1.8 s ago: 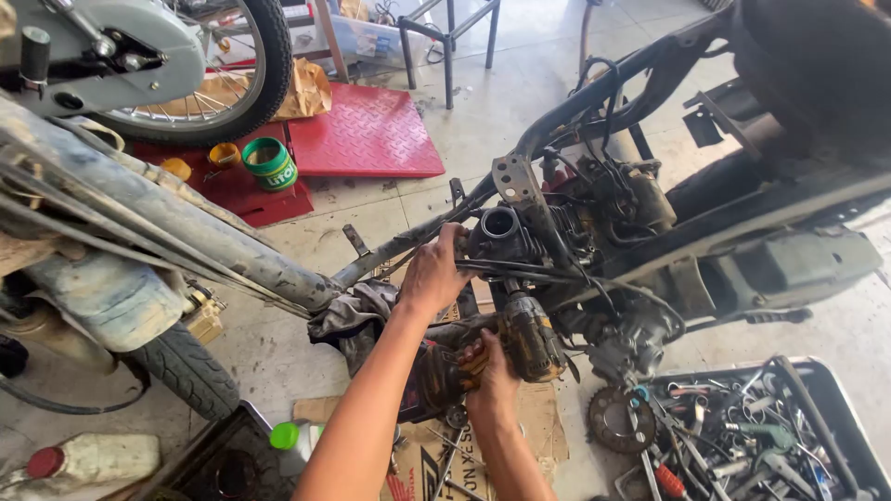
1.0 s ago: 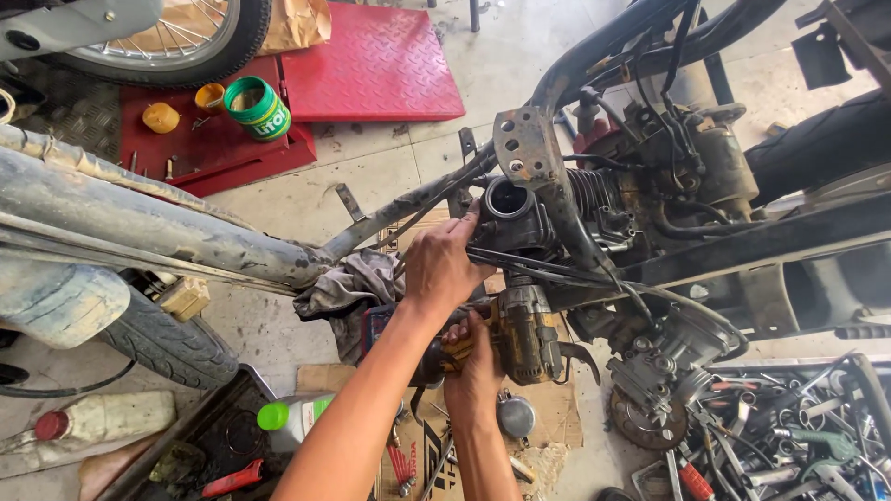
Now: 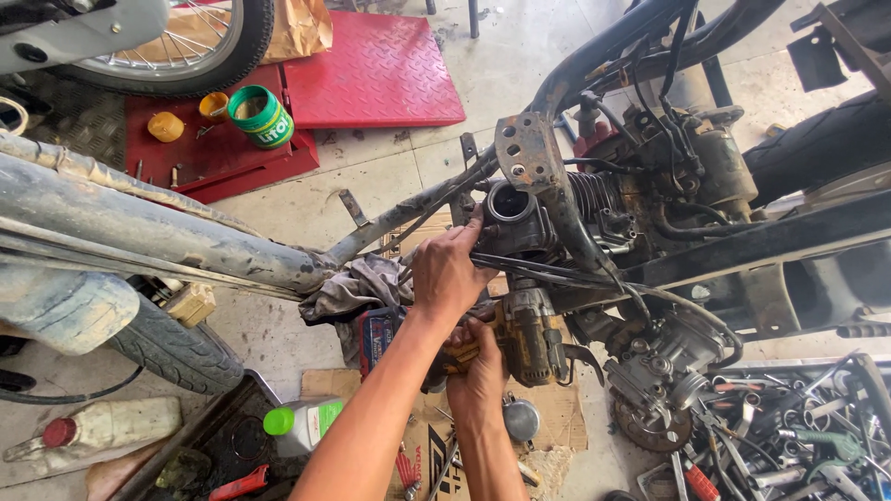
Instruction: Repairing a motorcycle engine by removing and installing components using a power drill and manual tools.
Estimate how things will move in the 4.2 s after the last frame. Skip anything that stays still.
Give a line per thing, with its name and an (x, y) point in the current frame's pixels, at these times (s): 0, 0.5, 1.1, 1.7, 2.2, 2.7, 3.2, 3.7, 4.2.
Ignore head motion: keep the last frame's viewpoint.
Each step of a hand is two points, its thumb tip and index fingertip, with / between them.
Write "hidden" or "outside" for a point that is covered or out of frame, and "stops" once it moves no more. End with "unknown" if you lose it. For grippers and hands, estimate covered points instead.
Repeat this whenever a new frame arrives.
yellow and black cordless impact driver: (487, 348) (485, 346) (482, 349) outside outside outside stops
left hand: (494, 262)/(478, 220) (490, 265)/(476, 214) (491, 264)/(481, 209) (456, 334)/(453, 259) (412, 388)/(405, 315) (431, 382)/(419, 306) (496, 257)/(495, 238) (515, 212)/(514, 206) (514, 210)/(513, 206)
right hand: (476, 322)/(474, 329) (475, 319)/(470, 324) (473, 320)/(472, 332) (552, 479)/(563, 450) outside/(730, 473) (807, 482)/(763, 445) outside (684, 116)/(698, 135) (665, 128)/(673, 138)

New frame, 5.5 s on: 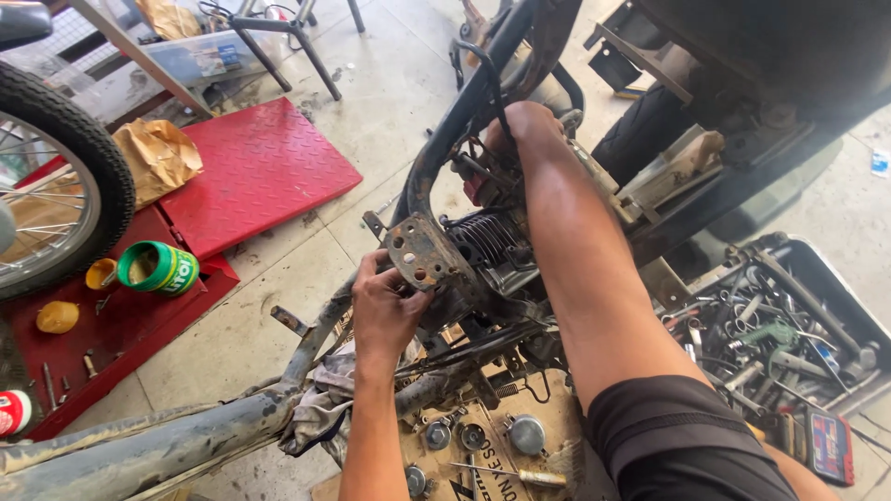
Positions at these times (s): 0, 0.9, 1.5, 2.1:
left hand: (432, 287)/(426, 278) (432, 270)/(427, 264) (414, 352)/(398, 336) (323, 462)/(310, 424)
right hand: (505, 119)/(525, 126) (605, 276)/(604, 236) outside (768, 443)/(760, 433)

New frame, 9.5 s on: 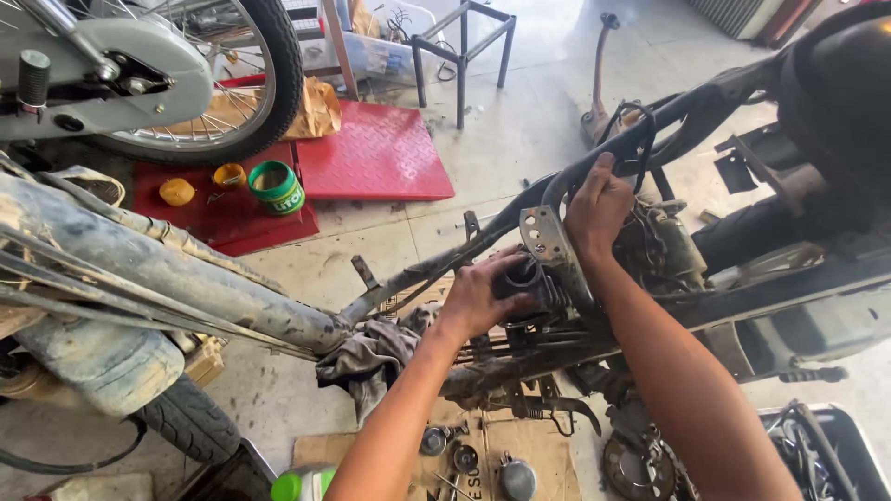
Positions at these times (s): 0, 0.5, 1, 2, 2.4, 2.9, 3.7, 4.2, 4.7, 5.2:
silver metal wrench: (546, 264) (548, 263) (547, 282) (567, 225) (568, 223) (577, 211) (554, 272) (598, 199) (610, 196) (584, 220)
left hand: (533, 294)/(525, 257) (533, 288)/(526, 263) (529, 298)/(525, 266) (529, 297)/(527, 262) (529, 297)/(527, 262) (530, 296)/(523, 265) (529, 295)/(527, 265) (514, 273)/(525, 266) stops
right hand: (611, 158)/(572, 197) (575, 252)/(564, 255) (569, 287)/(582, 298) (563, 233)/(562, 237) (567, 226)/(567, 234) (559, 243)/(567, 222) (575, 266)/(590, 264) (594, 188)/(601, 180) (622, 196)/(626, 179) (580, 230)/(575, 208)

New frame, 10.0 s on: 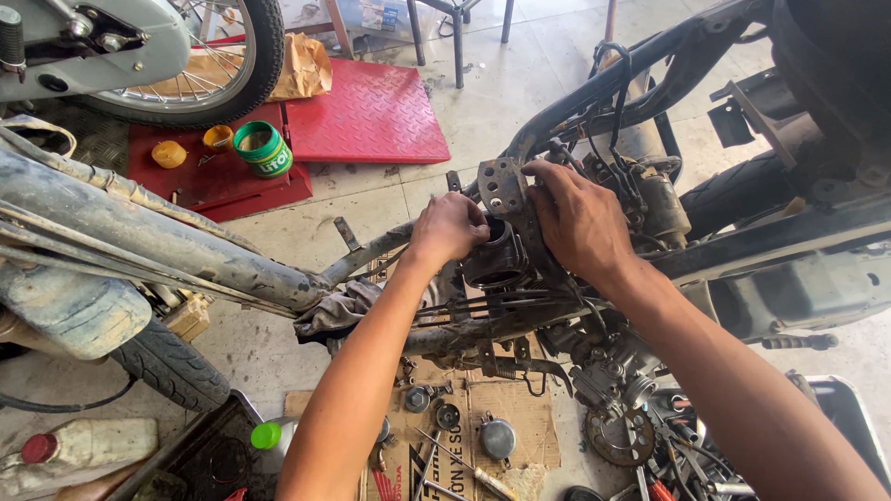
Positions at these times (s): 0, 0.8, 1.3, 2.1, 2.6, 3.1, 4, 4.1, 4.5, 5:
left hand: (482, 232)/(485, 234) (483, 231)/(485, 234) (486, 225)/(483, 227) (489, 230)/(487, 232) (497, 230)/(493, 228) (495, 225)/(495, 226) (491, 227)/(493, 227) (492, 228)/(492, 226) (487, 228)/(491, 220) (480, 230)/(487, 214)
right hand: (530, 186)/(523, 165) (530, 187)/(522, 165) (531, 189)/(522, 166) (530, 188)/(524, 166) (534, 190)/(526, 167) (532, 188)/(524, 167) (544, 199)/(538, 194) (540, 212)/(532, 206) (534, 213)/(525, 209) (524, 191)/(524, 178)

